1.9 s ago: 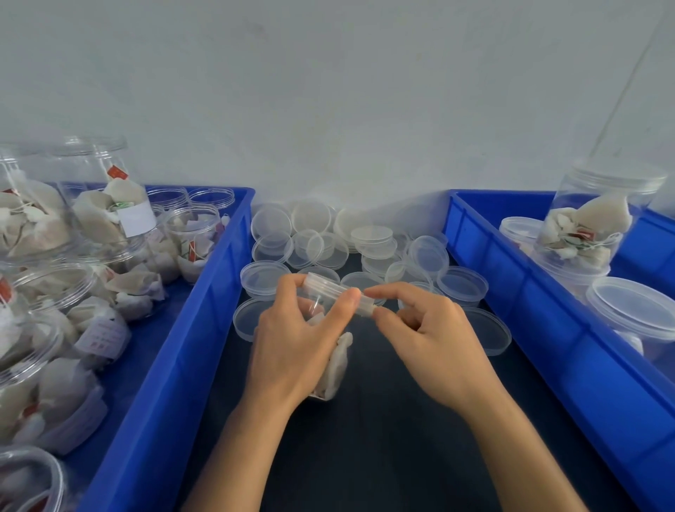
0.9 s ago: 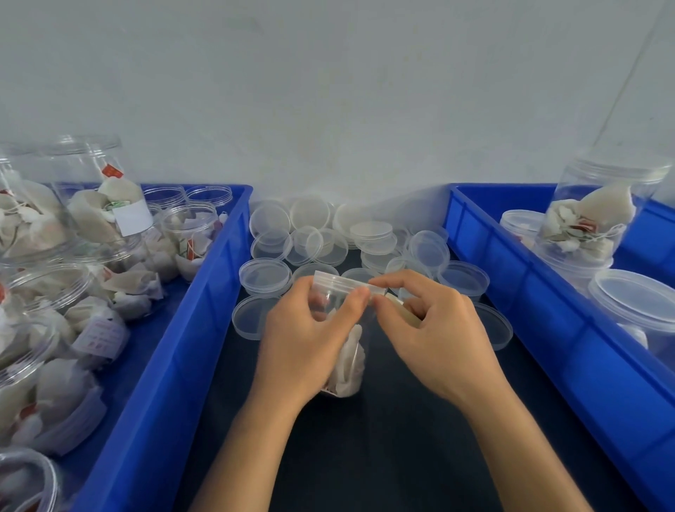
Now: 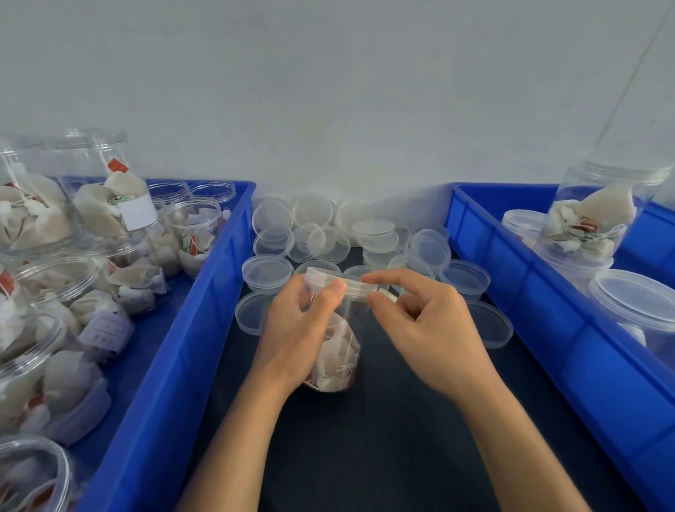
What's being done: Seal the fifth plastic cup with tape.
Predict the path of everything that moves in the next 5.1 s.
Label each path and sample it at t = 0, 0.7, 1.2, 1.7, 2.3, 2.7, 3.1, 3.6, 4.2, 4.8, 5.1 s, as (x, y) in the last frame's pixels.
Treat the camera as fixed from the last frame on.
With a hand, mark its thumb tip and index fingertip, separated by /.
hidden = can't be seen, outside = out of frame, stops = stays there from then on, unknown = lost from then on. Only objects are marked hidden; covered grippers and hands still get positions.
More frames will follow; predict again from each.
clear lidded cup of tea bags: (334, 330) (336, 327) (331, 330) (336, 335) (338, 329) (335, 332) (330, 336) (339, 338) (332, 335) (323, 336) (325, 341)
roll of clear tape: (394, 303) (394, 298) (391, 302) (393, 307) (399, 316) (403, 322) (398, 328) hidden hidden (396, 314) (391, 324)
left hand: (336, 282)/(340, 286) (353, 284)/(337, 276) (337, 289)/(331, 272) (336, 292)/(340, 278) (356, 288)/(338, 273) (352, 290)/(338, 274) (343, 290)/(340, 281) (364, 297)/(335, 282) (357, 293)/(342, 280) (339, 287)/(338, 276) (338, 293)/(343, 287)

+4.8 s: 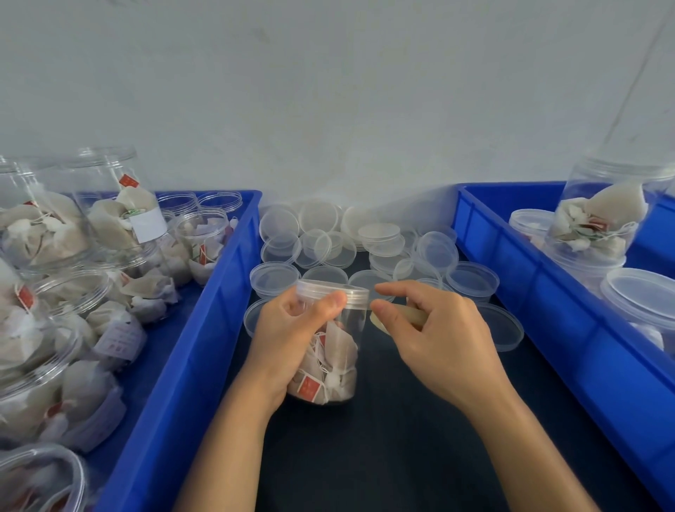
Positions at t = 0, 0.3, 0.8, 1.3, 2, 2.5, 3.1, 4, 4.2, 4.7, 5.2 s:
clear lidded cup of tea bags: (328, 343) (330, 348) (334, 341) (322, 341) (327, 350) (335, 335) (333, 338) (335, 348) (335, 349) (341, 352) (339, 344)
left hand: (343, 294)/(342, 283) (342, 300)/(347, 293) (334, 290)/(329, 264) (325, 284)/(313, 268) (318, 289)/(322, 276) (333, 287)/(341, 291) (336, 289)/(334, 282) (326, 286)/(341, 296) (324, 289)/(341, 296) (328, 296)/(347, 299) (366, 310)/(341, 275)
right hand: (376, 306)/(373, 289) (373, 310)/(369, 281) (368, 308)/(365, 290) (369, 312)/(358, 285) (368, 312)/(353, 287) (361, 310)/(365, 282) (374, 313)/(368, 288) (383, 316)/(369, 292) (381, 316)/(369, 293) (373, 315)/(363, 293) (371, 318)/(361, 286)

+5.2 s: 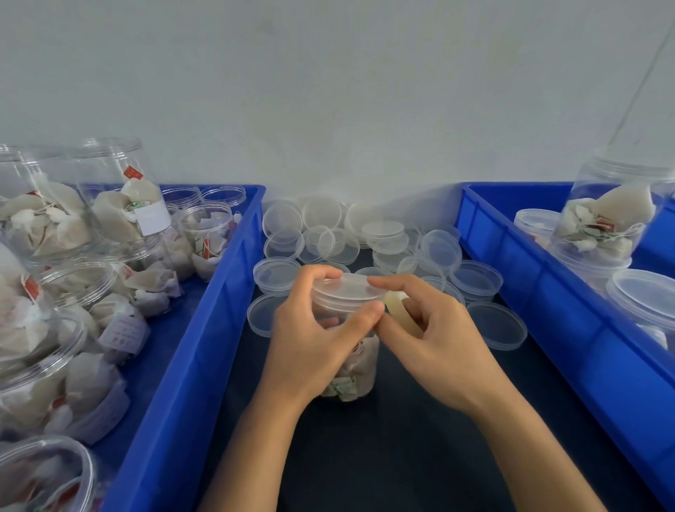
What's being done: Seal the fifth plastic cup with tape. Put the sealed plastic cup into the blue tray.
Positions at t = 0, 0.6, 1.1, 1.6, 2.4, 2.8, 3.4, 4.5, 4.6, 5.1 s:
clear lidded cup of tea bags: (346, 340) (342, 333) (343, 335) (339, 333) (338, 337) (343, 337) (349, 337) outside outside outside
roll of clear tape: (407, 315) (413, 324) (414, 326) (410, 317) (422, 318) (425, 326) (429, 338) (407, 340) stops
left hand: (375, 306)/(348, 271) (377, 318)/(340, 276) (378, 316)/(341, 279) (380, 308)/(331, 279) (364, 313)/(328, 286) (383, 322)/(334, 285) (383, 323)/(344, 288) outside/(669, 216) outside outside
right hand: (379, 315)/(369, 282) (385, 316)/(382, 320) (387, 320)/(384, 327) (377, 302)/(387, 316) (392, 304)/(396, 285) (388, 321)/(382, 334) (387, 336)/(387, 353) outside outside outside

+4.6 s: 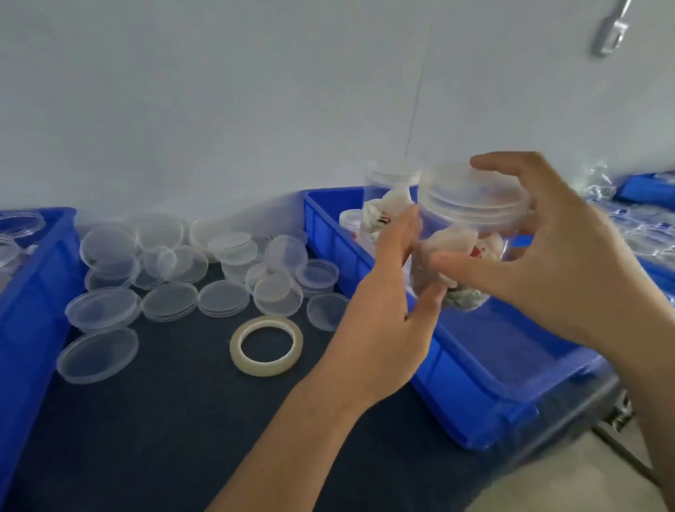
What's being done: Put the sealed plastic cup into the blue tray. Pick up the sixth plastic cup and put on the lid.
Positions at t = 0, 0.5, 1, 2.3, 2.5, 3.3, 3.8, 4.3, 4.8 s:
clear lidded cup of tea bags: (466, 238) (466, 316) (352, 274) stops
clear cup of tea bags with white label and red tag: outside outside outside outside outside outside (144, 338) (157, 337) (158, 334)
left hand: (444, 276)/(421, 209) (447, 325)/(434, 298) (390, 323)/(390, 291) unknown
right hand: (433, 265)/(471, 159) (451, 319)/(459, 284) (434, 293)/(441, 261) outside outside outside (123, 361)/(142, 323) (214, 314)/(214, 292) (204, 312)/(214, 295)

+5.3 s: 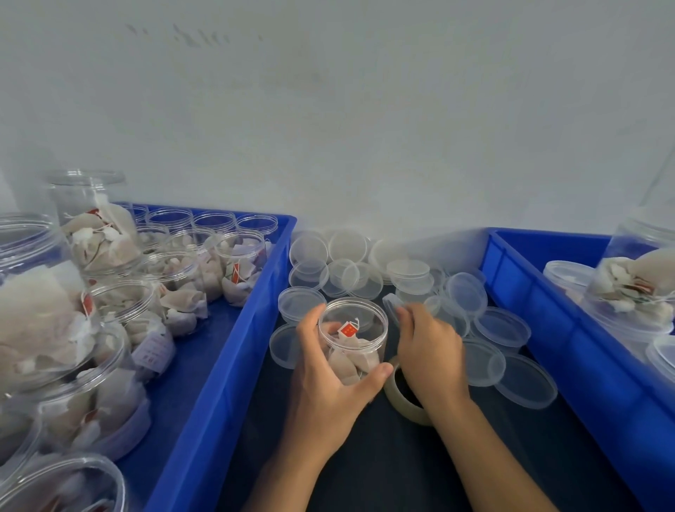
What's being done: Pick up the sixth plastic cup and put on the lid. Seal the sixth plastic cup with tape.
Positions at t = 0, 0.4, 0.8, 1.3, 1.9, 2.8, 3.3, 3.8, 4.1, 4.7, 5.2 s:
roll of clear tape: (419, 393) (419, 393) (419, 393) (419, 393) (419, 393) (419, 393) (419, 393) (419, 393) (419, 385) (431, 358) (427, 356)
clear cup of tea bags with white label and red tag: (352, 347) (353, 345) (349, 345) (362, 352) (366, 358) (363, 358) (362, 359) (351, 351) (346, 348) stops
translucent round plastic lid: (399, 311) (376, 290) (353, 313) (368, 320) (376, 328) (367, 327) (366, 323) (352, 321) (346, 319) stops
left hand: (392, 376)/(334, 305) (397, 374)/(330, 292) (387, 362)/(342, 298) (395, 369)/(352, 300) (405, 382)/(364, 307) (399, 376)/(356, 311) (399, 373)/(355, 312) (393, 367)/(333, 315) (388, 360)/(318, 310) (374, 350)/(334, 308) (396, 348)/(394, 345)
right hand: (401, 309)/(404, 316) (414, 300)/(394, 285) (373, 340)/(356, 315) (364, 347)/(370, 319) (382, 351)/(376, 321) (352, 345)/(375, 324) (358, 346)/(372, 325) (409, 311)/(405, 317) (379, 405)/(388, 354) (415, 339)/(409, 332) (421, 357)/(407, 353)

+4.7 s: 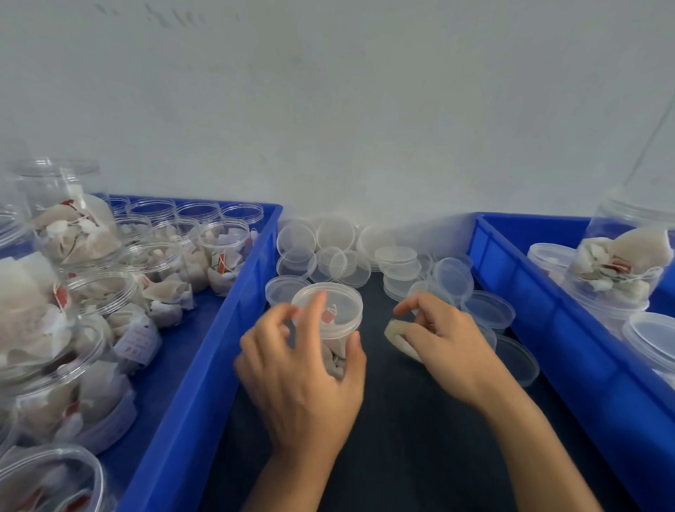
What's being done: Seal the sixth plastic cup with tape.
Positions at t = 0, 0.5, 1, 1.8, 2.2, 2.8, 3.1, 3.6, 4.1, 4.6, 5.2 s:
roll of clear tape: (413, 341) (403, 339) (394, 337) (391, 381) (399, 383) (393, 340) (394, 335) (395, 335) (393, 343) stops
clear cup of tea bags with white label and red tag: (329, 334) (329, 334) (329, 334) (329, 334) (329, 334) (325, 331) (333, 342) (334, 354) stops
translucent round plastic lid: (327, 307) (327, 307) (327, 307) (327, 307) (327, 307) (324, 304) (331, 297) (341, 309) (340, 308) (330, 308) (336, 308)
left hand: (358, 335)/(317, 294) (378, 332)/(376, 329) (369, 334)/(368, 335) (356, 339)/(352, 340) (361, 345)/(355, 344) (337, 336)/(299, 288) (345, 321)/(292, 267) (347, 333)/(315, 270) (353, 335)/(320, 274) (341, 320)/(310, 278) (338, 327)/(316, 278)
right hand: (400, 323)/(394, 317) (402, 340)/(388, 336) (393, 341)/(390, 338) (378, 349)/(349, 345) (368, 342)/(361, 354) (363, 329)/(368, 330) (368, 325)/(371, 325) (370, 322)/(374, 323) (367, 324)/(374, 329) stops

